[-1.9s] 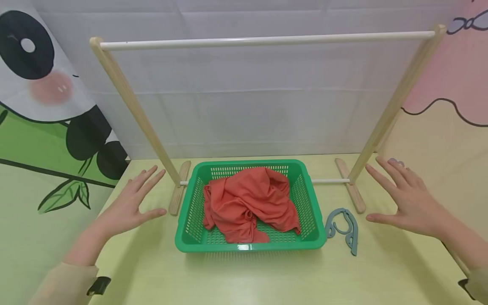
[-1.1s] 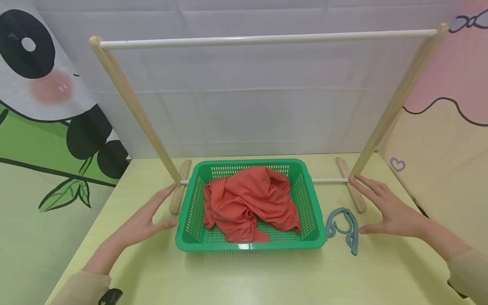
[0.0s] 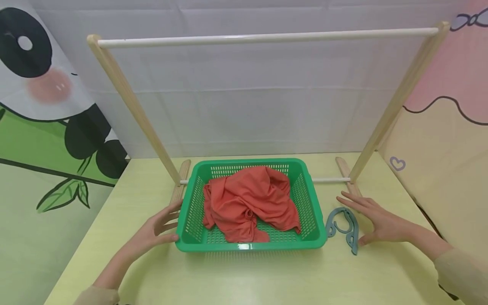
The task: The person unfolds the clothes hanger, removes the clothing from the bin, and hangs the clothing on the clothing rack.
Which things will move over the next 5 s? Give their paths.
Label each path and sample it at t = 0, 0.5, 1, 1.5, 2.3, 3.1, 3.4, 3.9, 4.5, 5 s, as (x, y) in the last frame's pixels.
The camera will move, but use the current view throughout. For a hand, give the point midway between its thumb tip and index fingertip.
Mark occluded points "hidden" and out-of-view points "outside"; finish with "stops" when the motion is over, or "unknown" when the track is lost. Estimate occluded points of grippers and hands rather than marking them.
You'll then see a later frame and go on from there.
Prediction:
teal folding clothes hanger: (343, 224) (343, 224) (343, 226) (343, 228) (340, 224) (340, 222) (340, 218) (339, 212) (338, 203) (342, 197)
right hand: (341, 222) (340, 225) (336, 229) (335, 231) (335, 233) (337, 233) (339, 230) (340, 219) (341, 206) (346, 199)

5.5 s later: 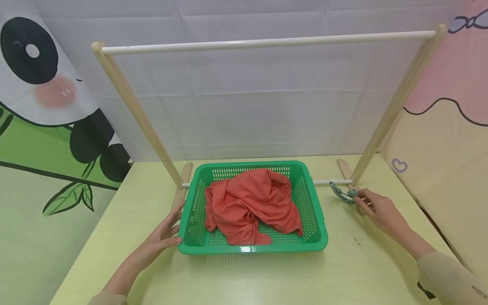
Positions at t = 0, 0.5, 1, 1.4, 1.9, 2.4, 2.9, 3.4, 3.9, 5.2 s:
teal folding clothes hanger: (343, 196) (347, 194) (350, 197) (349, 198) (346, 199) (342, 199) (341, 190) (332, 179) (312, 175) (284, 170)
right hand: (346, 198) (351, 192) (353, 188) (354, 189) (352, 189) (348, 188) (346, 177) (338, 164) (318, 161) (292, 149)

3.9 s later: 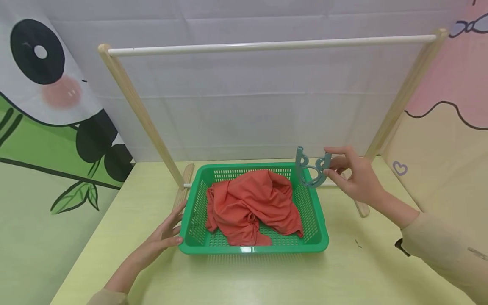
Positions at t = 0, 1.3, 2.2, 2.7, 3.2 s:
teal folding clothes hanger: (313, 175) (285, 170) (284, 169) (283, 167) (275, 163)
left hand: (180, 217) (180, 216) (177, 197) (196, 159) (223, 146)
right hand: (319, 162) (293, 149) (293, 147) (292, 144) (284, 141)

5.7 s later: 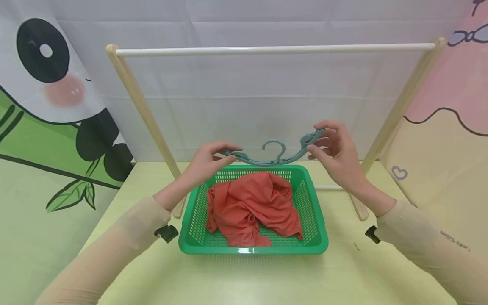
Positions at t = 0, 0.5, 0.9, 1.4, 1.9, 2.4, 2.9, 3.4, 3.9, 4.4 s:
teal folding clothes hanger: (275, 161) (274, 163) (275, 168) (277, 175) (276, 170) (277, 155) (275, 144) (269, 147) (271, 156) (273, 158)
left hand: (233, 154) (236, 169) (235, 174) (236, 175) (237, 169) (237, 162) (243, 162) (241, 166) (240, 171) (240, 171)
right hand: (305, 138) (308, 145) (303, 152) (302, 170) (301, 168) (303, 160) (300, 155) (292, 160) (293, 170) (295, 168)

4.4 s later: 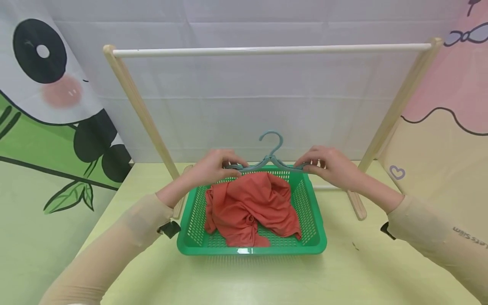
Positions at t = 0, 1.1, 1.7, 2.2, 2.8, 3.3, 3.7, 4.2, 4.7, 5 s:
teal folding clothes hanger: (271, 158) (269, 160) (251, 152) (258, 149) (257, 145) (259, 147) (255, 141) (259, 145) (264, 146) (266, 146)
left hand: (238, 172) (236, 173) (222, 168) (227, 165) (227, 162) (228, 162) (225, 160) (230, 161) stops
right hand: (293, 168) (296, 150) (321, 142) (315, 154) (311, 152) (315, 157) (315, 153) (308, 162) (304, 165) (305, 164)

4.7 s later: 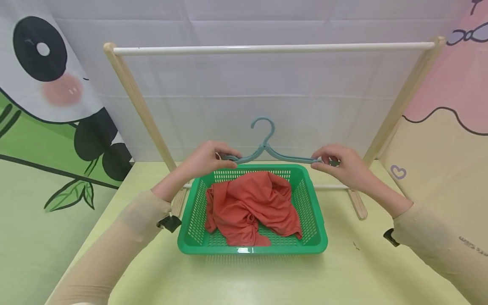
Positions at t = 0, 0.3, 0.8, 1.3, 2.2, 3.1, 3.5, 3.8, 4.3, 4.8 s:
teal folding clothes hanger: (265, 145) (267, 146) (271, 143) (272, 146) (280, 144) (277, 143) (279, 137) (281, 132) (281, 138) (283, 139)
left hand: (234, 162) (232, 159) (225, 149) (220, 148) (202, 139) (215, 154) (214, 149) (213, 147) (216, 154) (217, 155)
right hand: (305, 164) (306, 164) (311, 163) (312, 165) (322, 163) (318, 163) (320, 160) (321, 157) (320, 162) (318, 162)

